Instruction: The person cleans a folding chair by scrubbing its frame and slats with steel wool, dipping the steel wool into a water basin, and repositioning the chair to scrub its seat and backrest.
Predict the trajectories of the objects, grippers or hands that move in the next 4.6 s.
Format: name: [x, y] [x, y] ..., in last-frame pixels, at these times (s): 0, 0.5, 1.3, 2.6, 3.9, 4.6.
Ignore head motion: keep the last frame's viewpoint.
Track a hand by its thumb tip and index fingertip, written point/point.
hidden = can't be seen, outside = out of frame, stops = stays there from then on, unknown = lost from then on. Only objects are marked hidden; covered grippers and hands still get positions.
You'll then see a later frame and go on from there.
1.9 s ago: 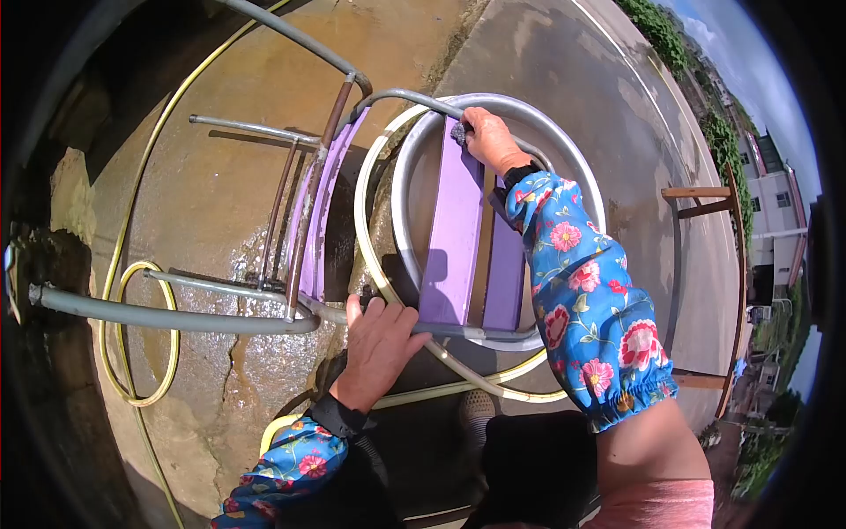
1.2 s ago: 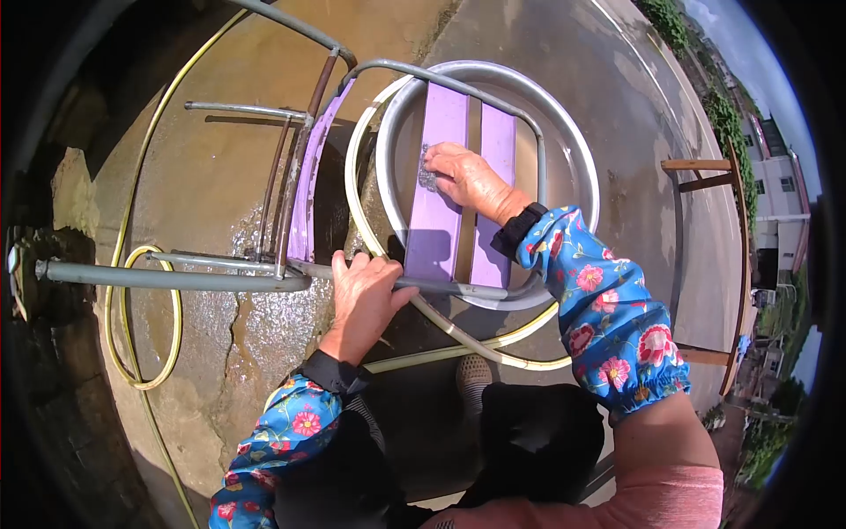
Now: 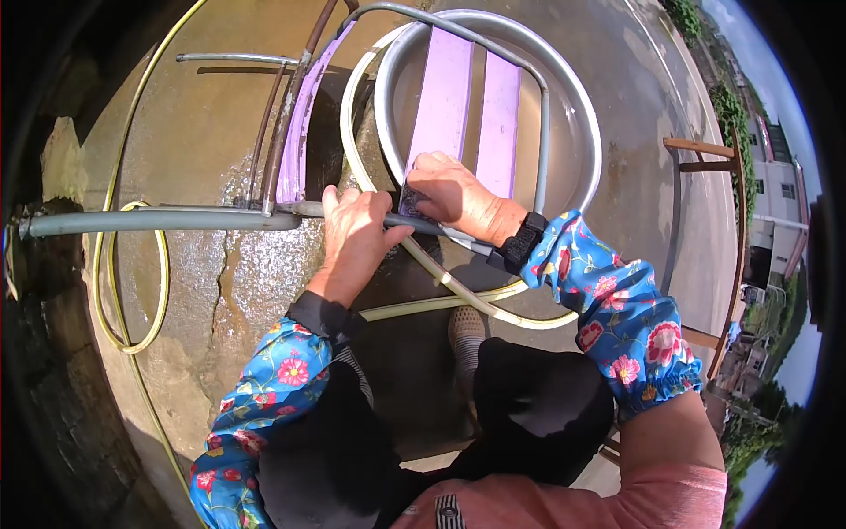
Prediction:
metal chair with purple slats: [297, 116] [300, 120] [299, 133] [299, 132] [268, 152] [246, 167]
steel wool scrubber: [411, 198] [422, 205] [442, 238] [487, 234] [374, 229] [358, 225]
left hand: [404, 230]/[387, 215] [404, 230]/[388, 216] [404, 228]/[387, 219] [405, 229]/[386, 217] [246, 251]/[242, 234] [218, 210]/[217, 212]
right hand: [423, 206]/[423, 192] [438, 213]/[428, 202] [452, 247]/[451, 232] [491, 241]/[490, 232] [392, 237]/[384, 230] [378, 232]/[362, 220]

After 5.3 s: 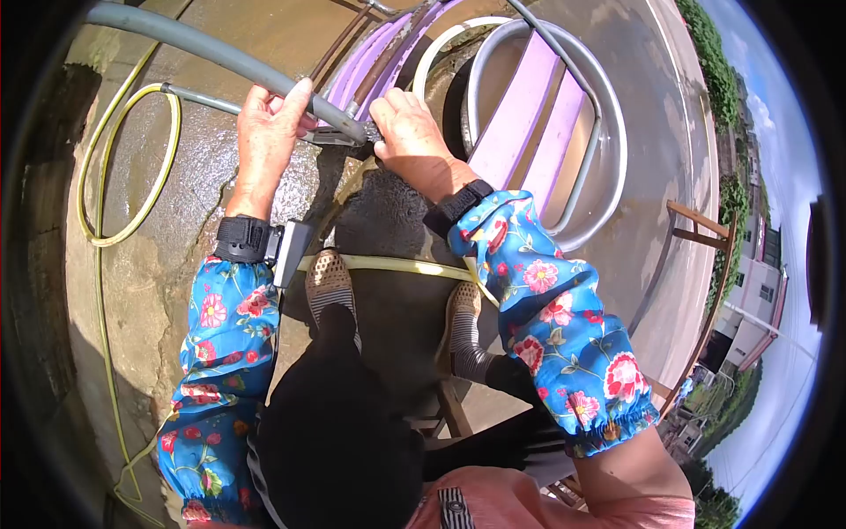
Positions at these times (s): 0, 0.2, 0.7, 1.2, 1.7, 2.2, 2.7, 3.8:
metal chair with purple slats: [377, 66] [396, 58] [408, 60] [461, 56] [446, 48] [458, 45] stops
steel wool scrubber: [373, 135] [399, 141] [520, 216] [624, 217] [584, 226] [575, 181] [587, 157] [571, 196]
left hand: [310, 84]/[298, 90] [301, 83]/[297, 91] [305, 84]/[300, 95] [483, 183]/[495, 156] [479, 192]/[469, 156] [478, 187]/[476, 156] [477, 186]/[476, 155] [486, 177]/[472, 163]
right hand: [380, 143]/[377, 120] [411, 148]/[403, 140] [525, 238]/[524, 232] [628, 221]/[627, 205] [586, 228]/[595, 214] [572, 178]/[585, 178] [583, 152]/[587, 156] [570, 193]/[580, 188]

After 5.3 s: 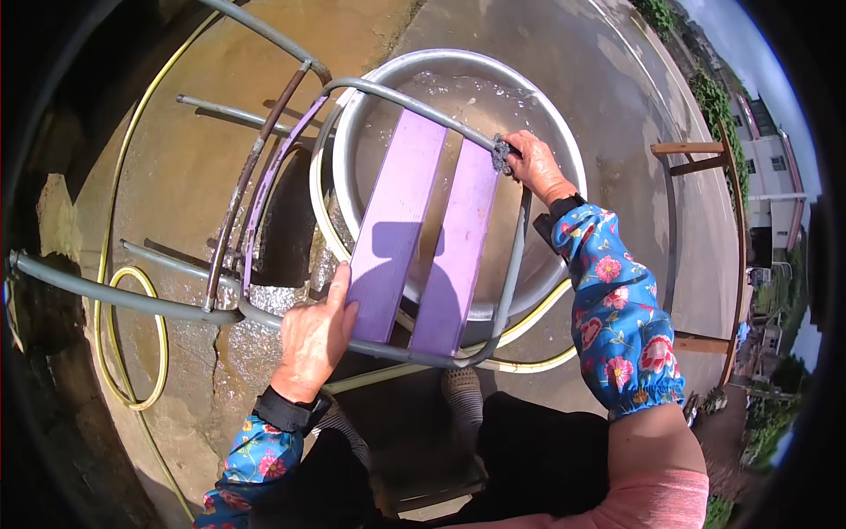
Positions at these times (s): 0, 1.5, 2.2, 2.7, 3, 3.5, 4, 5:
metal chair with purple slats: [267, 188] [249, 202] [247, 200] [247, 203] [243, 216] [225, 235] [220, 243] [231, 235]
steel wool scrubber: [502, 155] [328, 79] [523, 144] [310, 110] [305, 130] [263, 240] [465, 184] [522, 223]
left hand: [353, 307]/[340, 263] [352, 311]/[339, 269] [354, 315]/[342, 270] [352, 312]/[342, 267] [350, 318]/[341, 278] [202, 303]/[191, 300] [208, 302]/[199, 296] [106, 275]/[110, 269]
right hand: [508, 155]/[500, 138] [328, 83]/[333, 64] [518, 149]/[525, 138] [317, 110]/[308, 100] [299, 119]/[308, 104] [258, 239]/[265, 225] [465, 172]/[468, 161] [522, 208]/[522, 209]

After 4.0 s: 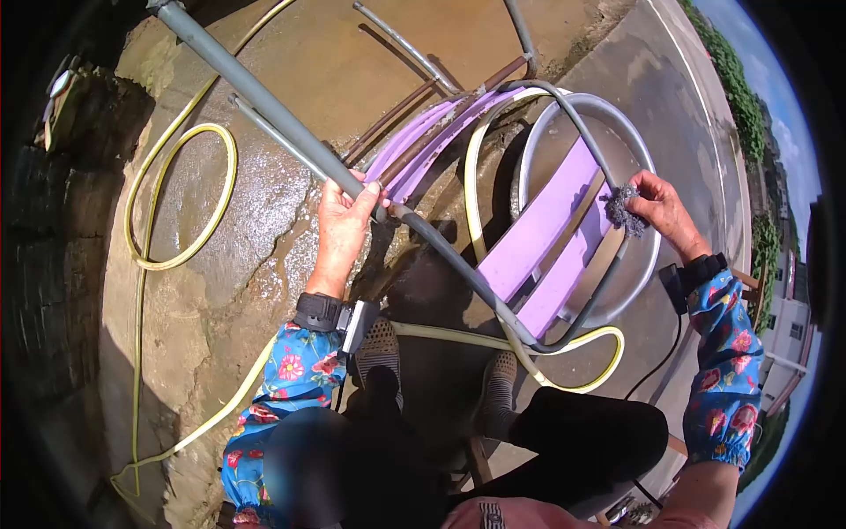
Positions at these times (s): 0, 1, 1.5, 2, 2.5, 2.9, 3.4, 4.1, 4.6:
metal chair with purple slats: [426, 143] [451, 143] [484, 163] [573, 207] [644, 180] [702, 230] [719, 225] [690, 228] [672, 211]
steel wool scrubber: [624, 210] [619, 259] [663, 225] [673, 270] [682, 241] [578, 255] [573, 252] [560, 245] [615, 240]
left hand: [375, 185]/[364, 176] [291, 89]/[284, 91] [318, 44]/[325, 83] outside [758, 65]/[753, 82] [772, 101]/[764, 117] [785, 143]/[779, 150] [757, 101]/[755, 106] [726, 41]/[718, 57]
right hand: [628, 203]/[631, 197] [625, 248]/[622, 249] [675, 214]/[671, 213] [684, 264]/[682, 264] [686, 241]/[692, 235] [581, 251]/[585, 242] [581, 176]/[575, 162] [567, 280]/[563, 277] [612, 229]/[606, 225]

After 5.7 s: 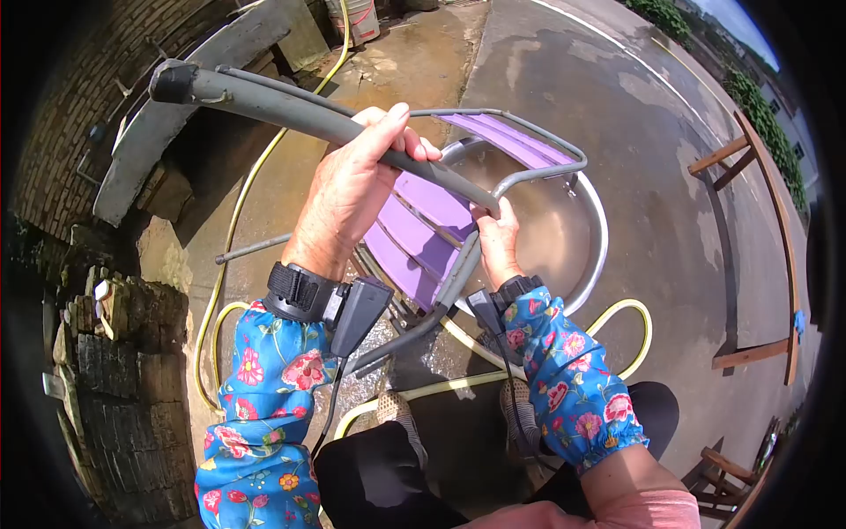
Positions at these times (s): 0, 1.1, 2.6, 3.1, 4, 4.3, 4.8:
metal chair with purple slats: [420, 231] [460, 225] [475, 225] [453, 244] [437, 251] [440, 246] [422, 271]
left hand: [394, 107]/[401, 143] [233, 141]/[217, 100] [374, 417]/[373, 419] [376, 416]/[377, 420] [371, 417]/[372, 422] [373, 414]/[369, 418] [363, 410]/[363, 417]
right hand: [475, 208]/[484, 190] [540, 95]/[539, 84] [569, 255]/[559, 256] [585, 229]/[578, 230] [572, 239]/[564, 242] [554, 233]/[543, 240] [556, 218]/[547, 221]

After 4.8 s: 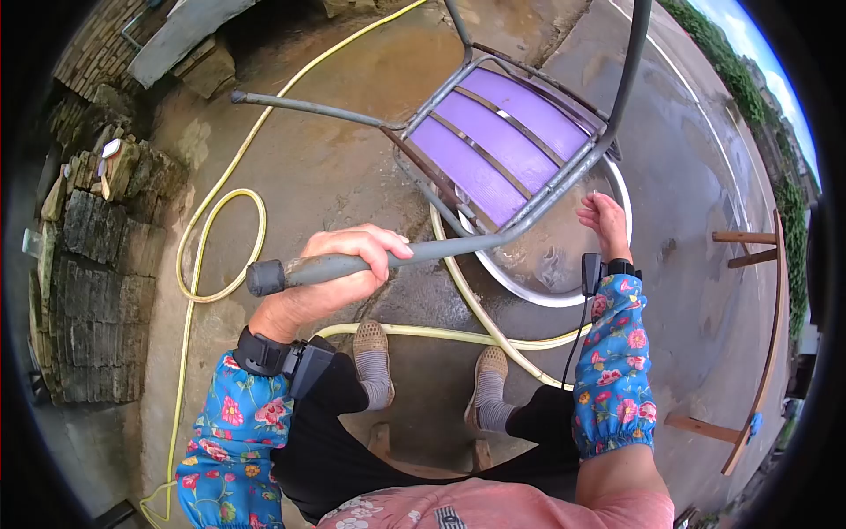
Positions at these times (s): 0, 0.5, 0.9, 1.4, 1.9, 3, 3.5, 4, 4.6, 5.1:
metal chair with purple slats: [500, 143] [492, 141] [470, 129] [431, 151] [442, 134] [421, 186] [467, 202] [461, 190] [372, 174] [249, 108]
left hand: [377, 279]/[378, 282] [374, 275]/[371, 275] [325, 216]/[322, 201] [311, 205]/[300, 191] [307, 210]/[304, 185] [381, 206]/[350, 185] [486, 185]/[488, 183] [449, 140]/[450, 154] [226, 106]/[253, 128] [207, 183]/[221, 180]
right hand: [595, 194]/[585, 195] [585, 202]/[573, 207] [260, 186]/[274, 185] [562, 164]/[562, 163] [536, 10]/[540, 6] [399, 89]/[437, 98] [484, 147]/[503, 113] [619, 201]/[615, 203] [576, 78]/[575, 81] outside

